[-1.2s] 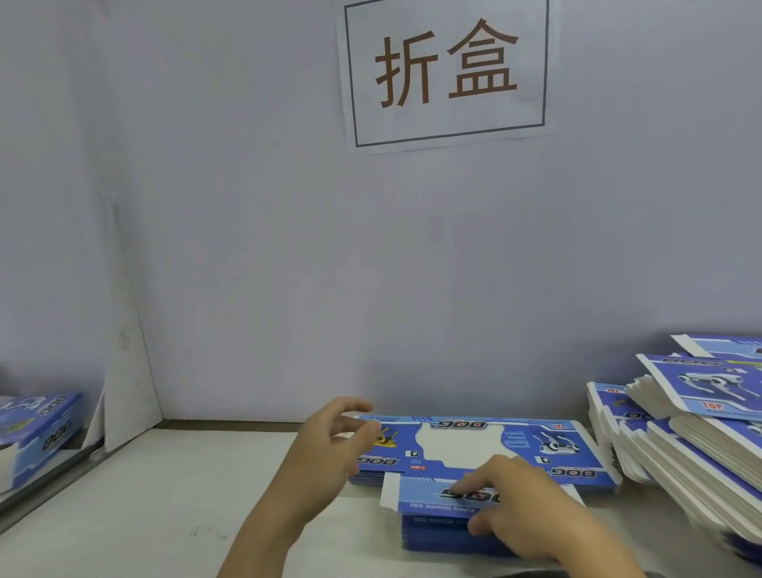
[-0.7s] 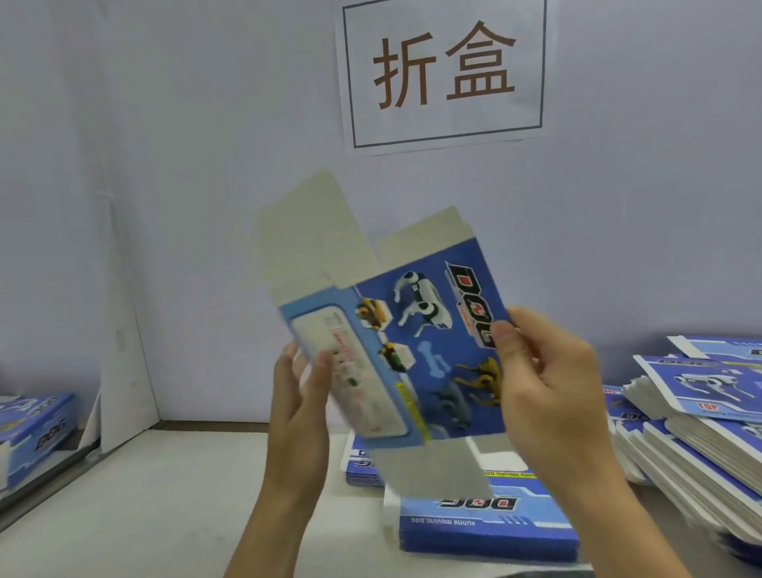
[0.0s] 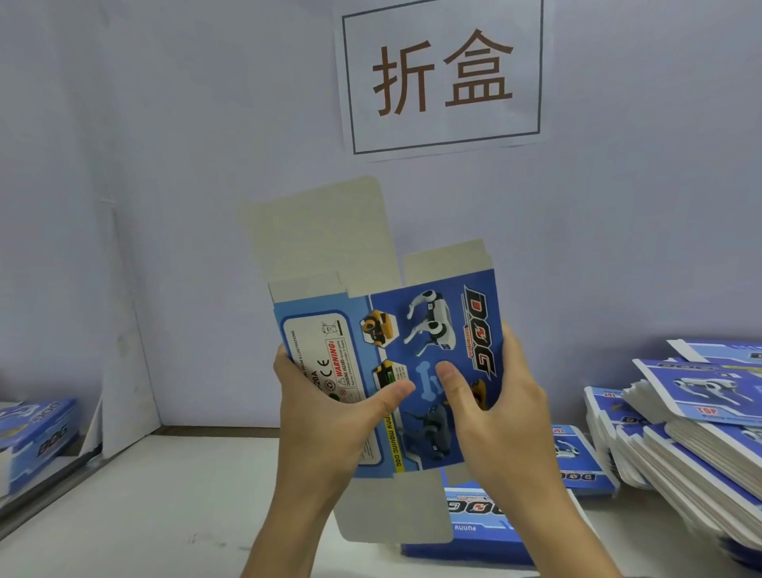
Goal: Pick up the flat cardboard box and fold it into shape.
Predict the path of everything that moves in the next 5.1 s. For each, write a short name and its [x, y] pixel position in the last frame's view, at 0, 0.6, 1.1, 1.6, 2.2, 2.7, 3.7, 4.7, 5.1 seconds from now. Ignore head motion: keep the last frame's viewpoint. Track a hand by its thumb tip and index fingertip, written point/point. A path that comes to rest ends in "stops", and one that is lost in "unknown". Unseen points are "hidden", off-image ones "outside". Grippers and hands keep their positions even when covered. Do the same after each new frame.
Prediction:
blue robot dog cardboard box: [391, 372] [425, 396] [461, 442] [461, 438] [425, 421] [455, 441] [436, 452] [440, 458] [433, 455]
left hand: [408, 388]/[322, 333] [403, 403]/[352, 353] [474, 470]/[393, 303] [490, 460]/[415, 318] [406, 334]/[334, 258] [388, 315]/[389, 339] [380, 331]/[390, 345] [410, 358]/[406, 346] [420, 361]/[413, 352]
right hand: [438, 368]/[468, 317] [528, 325]/[522, 298] [472, 368]/[495, 386] [494, 349]/[509, 373] [455, 354]/[521, 247] [499, 278]/[464, 323] [470, 341]/[454, 341] [488, 334]/[459, 347] [475, 333]/[461, 343]

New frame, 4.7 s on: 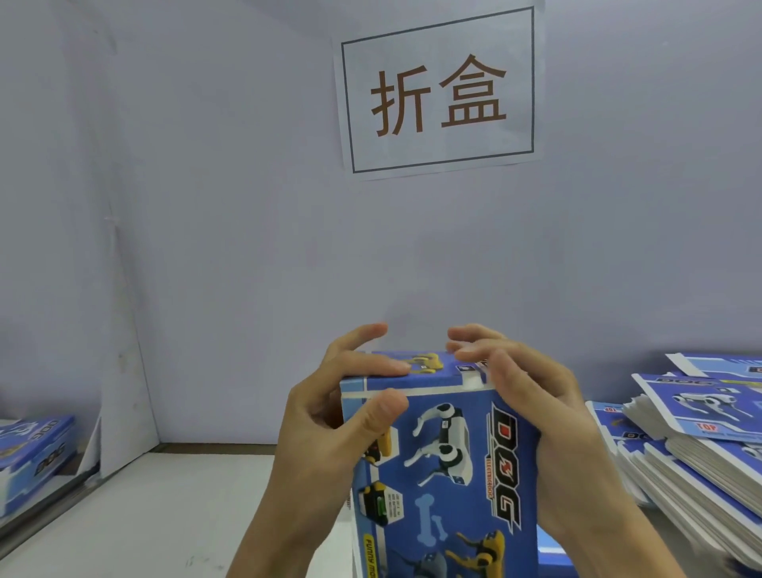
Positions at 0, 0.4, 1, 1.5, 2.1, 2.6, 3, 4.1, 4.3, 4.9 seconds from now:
blue robot dog cardboard box: [438, 483] [432, 478] [354, 346] [401, 485] [431, 523] [428, 530] [430, 525] [440, 483] [431, 453] [410, 511]
left hand: [408, 382]/[404, 368] [418, 383]/[411, 373] [265, 376]/[290, 380] [351, 381]/[346, 354] [366, 394]/[382, 447] [331, 390]/[367, 420] [386, 423]/[385, 402] [378, 502]/[383, 416] [376, 477]/[381, 414] [352, 361]/[377, 377]
right hand: [484, 358]/[456, 369] [472, 355]/[458, 364] [405, 375]/[407, 397] [443, 435]/[451, 365] [456, 389]/[435, 423] [481, 395]/[444, 413] [454, 419]/[441, 400] [559, 374]/[536, 381] [555, 376]/[520, 378] [434, 411]/[415, 406]

